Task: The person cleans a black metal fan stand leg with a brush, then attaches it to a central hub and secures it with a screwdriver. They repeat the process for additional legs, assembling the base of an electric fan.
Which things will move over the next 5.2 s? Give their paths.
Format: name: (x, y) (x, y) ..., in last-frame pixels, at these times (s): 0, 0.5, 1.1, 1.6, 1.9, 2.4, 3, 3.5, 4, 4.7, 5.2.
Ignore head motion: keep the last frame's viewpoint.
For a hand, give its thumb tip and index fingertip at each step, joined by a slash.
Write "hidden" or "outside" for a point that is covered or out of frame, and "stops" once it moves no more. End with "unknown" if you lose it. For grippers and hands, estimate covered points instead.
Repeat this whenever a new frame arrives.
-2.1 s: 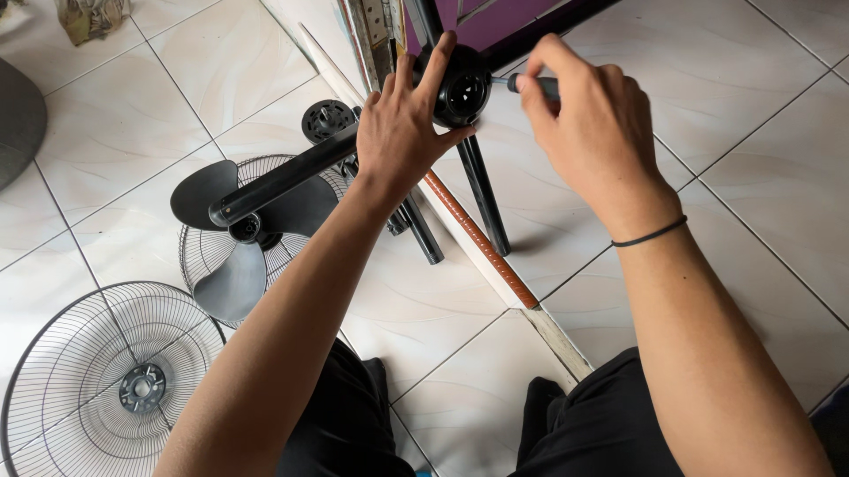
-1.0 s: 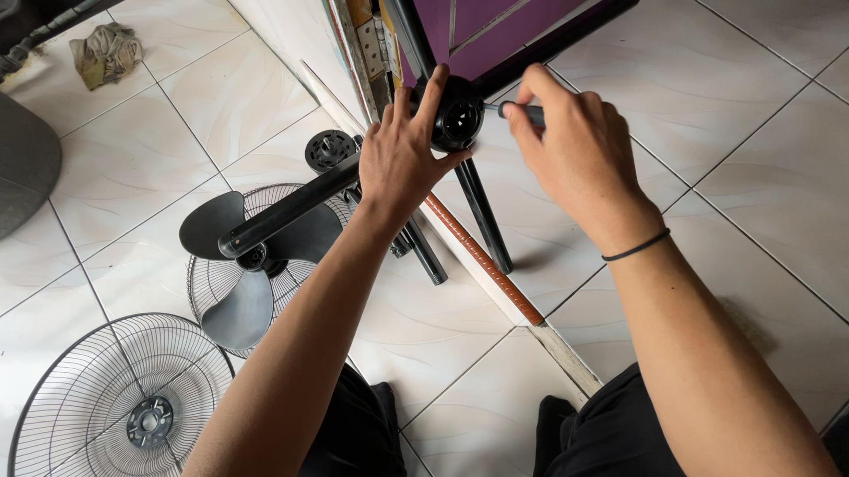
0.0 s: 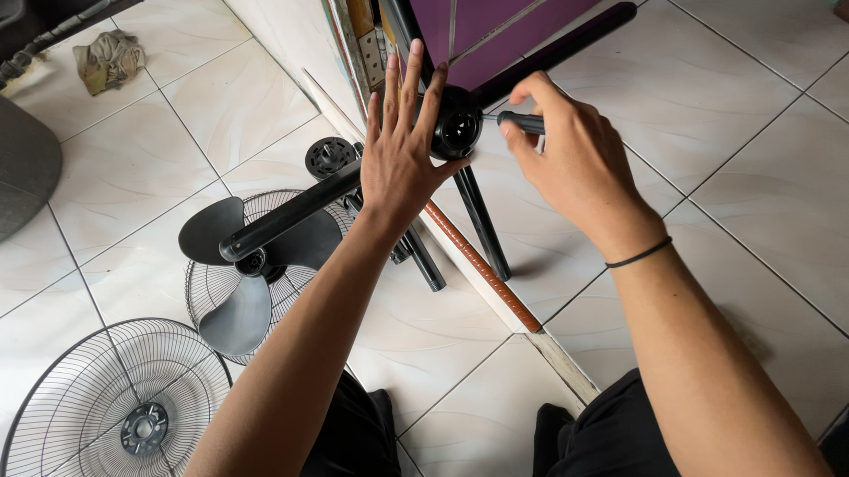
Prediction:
black-handled screwdriver: (519, 121) (521, 123) (514, 125) (522, 125) (517, 122) (519, 122) (521, 120) (520, 125) (505, 100) (490, 106) (515, 118)
right hand: (511, 122)/(523, 114) (508, 113)/(520, 114) (514, 108)/(532, 125) (511, 127)/(525, 122) (506, 126)/(517, 115) (508, 129)/(517, 115) (510, 124)/(522, 112) (505, 126)/(518, 117) (514, 125)/(502, 100) (517, 118)/(518, 106) (504, 123)/(521, 127)

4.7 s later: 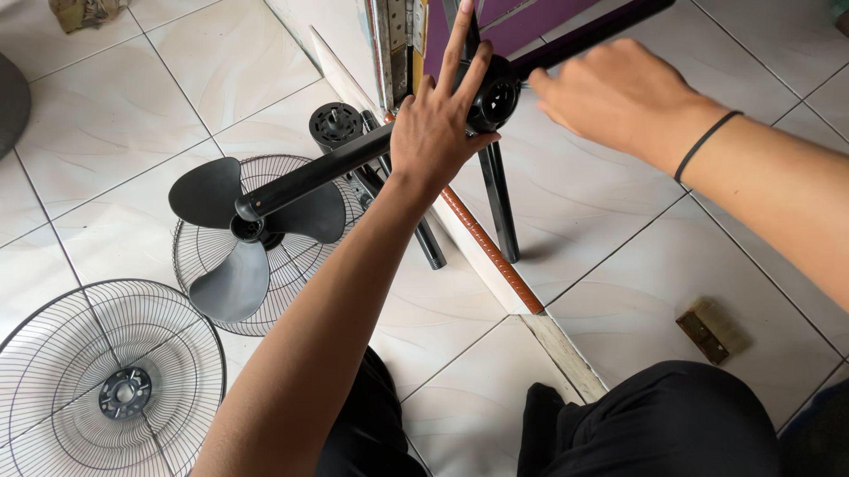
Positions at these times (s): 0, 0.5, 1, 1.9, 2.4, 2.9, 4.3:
black cross-shaped fan base: (488, 95) (489, 95) (501, 139) (521, 220) (504, 225) (501, 232) (509, 228)
black-handled screwdriver: (529, 83) (555, 98) (588, 140) (588, 188) (551, 177) (557, 155) (548, 158)
left hand: (496, 140)/(487, 40) (496, 140)/(490, 37) (505, 190)/(504, 93) (513, 264)/(535, 194) (494, 255)/(517, 196) (503, 233)/(514, 190) (458, 172)/(456, 144)
right hand: (557, 99)/(558, 86) (545, 103)/(559, 109) (579, 147)/(592, 154) (575, 193)/(588, 204) (541, 179)/(553, 200) (549, 159)/(550, 179) (540, 162)/(545, 180)

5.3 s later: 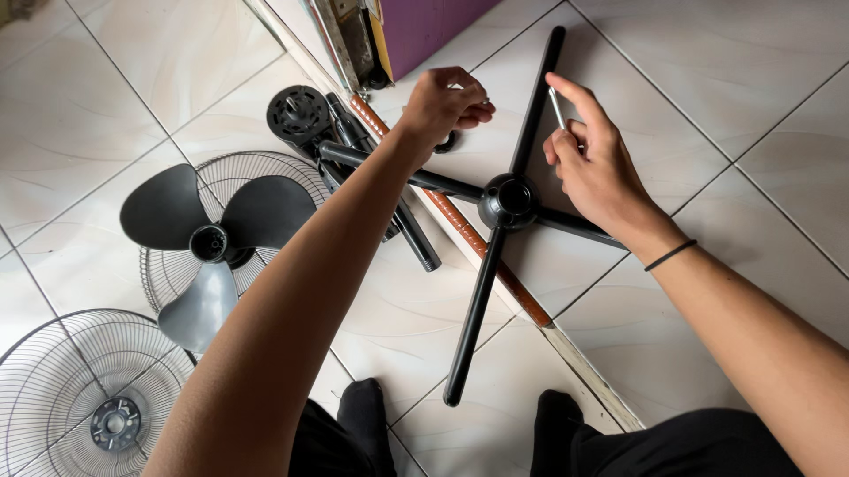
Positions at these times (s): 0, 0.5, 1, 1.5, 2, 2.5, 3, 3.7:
black-handled screwdriver: (562, 126) (592, 140) (548, 191) (542, 189) (540, 189) (541, 187) (540, 185) (597, 190)
small silver screw: (487, 102) (534, 108) (502, 144) (476, 130) (482, 133) (489, 138) (495, 151) (581, 213)
left hand: (479, 91)/(482, 97) (515, 82)/(521, 86) (484, 116)/(496, 113) (461, 114)/(476, 104) (465, 115)/(482, 109) (471, 116)/(482, 117) (484, 122)/(482, 140) (485, 166)/(493, 130)
right hand: (557, 138)/(547, 86) (571, 144)/(585, 60) (535, 202)/(517, 153) (528, 195)/(511, 142) (525, 195)/(499, 133) (525, 199)/(502, 139) (535, 196)/(516, 142) (591, 202)/(562, 145)

